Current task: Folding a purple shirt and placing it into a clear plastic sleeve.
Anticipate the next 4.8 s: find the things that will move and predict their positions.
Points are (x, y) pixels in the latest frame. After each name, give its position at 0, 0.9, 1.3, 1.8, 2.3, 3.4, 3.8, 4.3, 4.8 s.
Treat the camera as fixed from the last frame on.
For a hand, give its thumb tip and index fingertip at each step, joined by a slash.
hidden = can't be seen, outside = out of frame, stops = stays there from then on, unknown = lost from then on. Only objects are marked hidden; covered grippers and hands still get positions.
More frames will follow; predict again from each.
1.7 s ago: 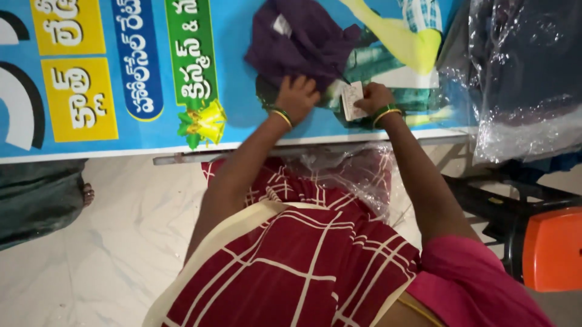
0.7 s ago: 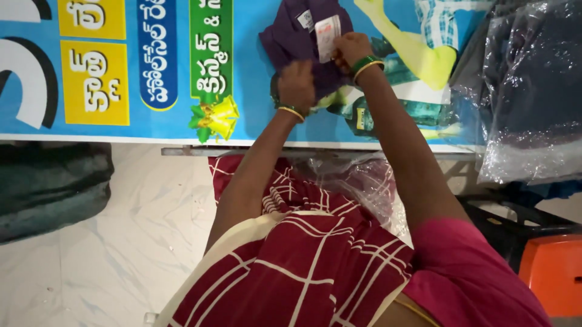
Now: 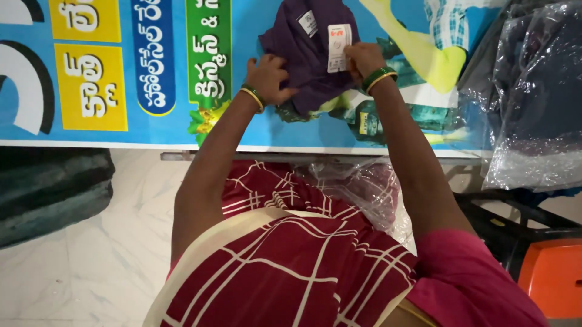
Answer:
purple shirt with white tag: (307, 53) (338, 80) stops
clear plastic sleeve: (359, 188) (359, 188) (368, 191) (322, 127) (277, 112) (261, 113) (248, 109) (272, 124) (304, 127)
left hand: (294, 93)/(285, 81) (293, 141)/(288, 127) (346, 187)/(339, 160) (297, 136)/(302, 141) (233, 105)/(244, 107) (224, 120)/(229, 118) (207, 114)/(210, 110) (214, 126)/(215, 122) (252, 105)/(250, 93)
right hand: (348, 46)/(351, 58) (368, 114)/(373, 113) (369, 187)/(375, 174) (472, 153)/(467, 142) (324, 119)/(325, 114) (320, 116)/(324, 104) (318, 128)/(318, 114) (350, 120)/(376, 76) (372, 84)/(376, 63)

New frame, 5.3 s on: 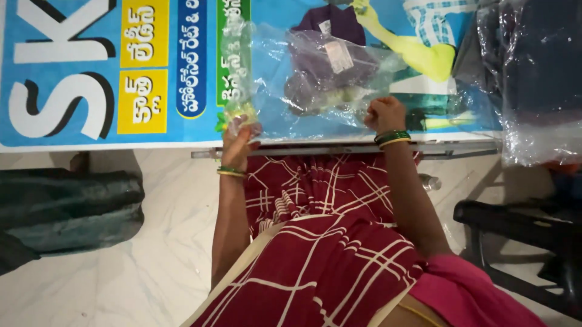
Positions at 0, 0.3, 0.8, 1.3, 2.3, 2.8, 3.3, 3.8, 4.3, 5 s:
clear plastic sleeve: (309, 86) (306, 97) (309, 121) (299, 125) (289, 123) (287, 123) (270, 111) (233, 127) (224, 129) (231, 125)
left hand: (246, 124)/(245, 116) (232, 125)/(235, 128) (239, 149)/(243, 148) (208, 122)/(196, 116) (221, 115)/(204, 110) (206, 109)/(208, 120) (183, 96)/(167, 97) (274, 128)/(255, 102) (320, 111)/(320, 71) (322, 112)/(322, 72)
right hand: (373, 103)/(375, 102) (389, 107)/(391, 105) (348, 123)/(341, 111) (338, 136)/(345, 100) (354, 105)/(340, 102) (385, 95)/(348, 89) (333, 122)/(332, 121) (347, 84)/(357, 74) (343, 64)/(370, 40) (346, 70)/(338, 43)

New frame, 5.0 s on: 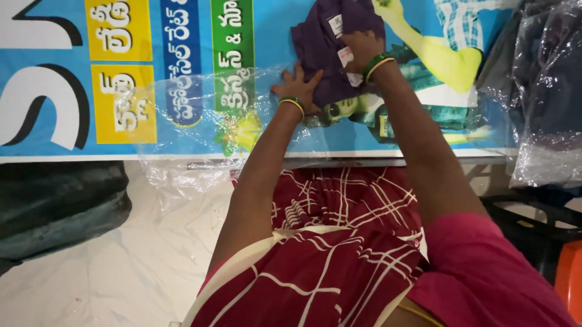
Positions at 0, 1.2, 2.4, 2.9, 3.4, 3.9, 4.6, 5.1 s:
purple shirt with white tag: (335, 49) (331, 50) (369, 54) (365, 108) (323, 170) (307, 148) (318, 142) (304, 101)
clear plastic sleeve: (223, 129) (223, 129) (225, 96) (231, 97) (241, 104) (286, 111) (293, 75) (316, 89)
left hand: (320, 116)/(322, 71) (318, 115)/(319, 71) (267, 102)/(260, 98) (280, 114)/(278, 115) (281, 117)/(281, 114) (336, 135)/(336, 133) (278, 93)/(306, 74) (310, 141)/(348, 150)
right hand: (348, 69)/(341, 38) (338, 67)/(362, 48) (369, 75)/(389, 50) (368, 127)/(381, 95) (346, 171)/(340, 145) (322, 154)/(328, 135) (320, 155)/(343, 109) (308, 108)/(329, 59)

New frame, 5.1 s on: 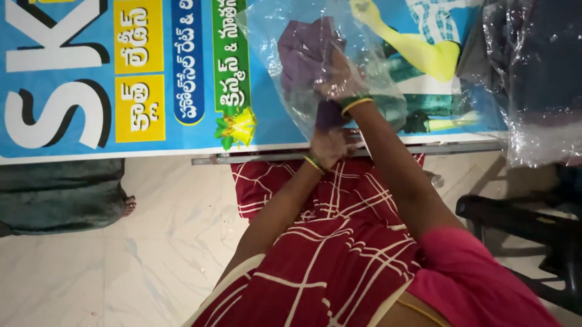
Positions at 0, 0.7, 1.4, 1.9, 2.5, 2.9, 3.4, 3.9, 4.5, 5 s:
purple shirt with white tag: (311, 62) (303, 58) (285, 19) (291, 35) (287, 24) (282, 17) (291, 29) (291, 29) (284, 35) (279, 27)
clear plastic sleeve: (323, 64) (312, 60) (305, 53) (310, 63) (305, 47) (304, 46) (313, 57) (298, 62) (295, 70) (291, 65)
left hand: (320, 113)/(356, 119) (306, 136)/(292, 118) (303, 133)/(289, 117) (302, 129)/(288, 112) (304, 127)/(288, 110) (300, 122)/(287, 103) (307, 127)/(292, 110) (268, 108)/(250, 97) (284, 85)/(264, 65) (308, 73)/(304, 43)
right hand: (317, 81)/(333, 36) (301, 111)/(301, 82) (280, 68)/(284, 43) (329, 97)/(340, 96) (316, 58)/(315, 57) (307, 41)/(313, 41) (354, 96)/(356, 97) (361, 36)/(359, 20) (305, 41)/(314, 16) outside

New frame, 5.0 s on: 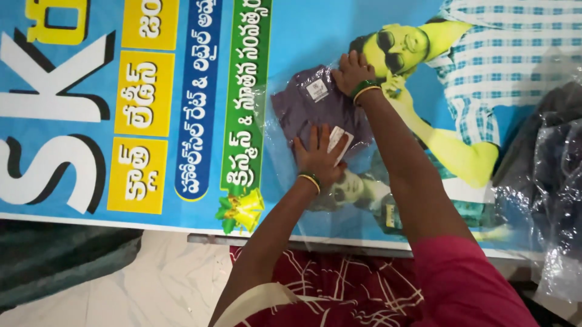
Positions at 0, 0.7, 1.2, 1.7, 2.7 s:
clear plastic sleeve: (323, 145) (326, 146) (322, 146) (323, 151) (347, 144)
left hand: (344, 165)/(344, 135) (343, 167)/(343, 139) (336, 167)/(336, 138) (336, 170)/(338, 143) (304, 152)/(267, 146)
right hand: (334, 71)/(342, 58) (359, 63)/(358, 63) (361, 78)/(359, 68) (357, 72)/(365, 59) (402, 193)/(411, 187)

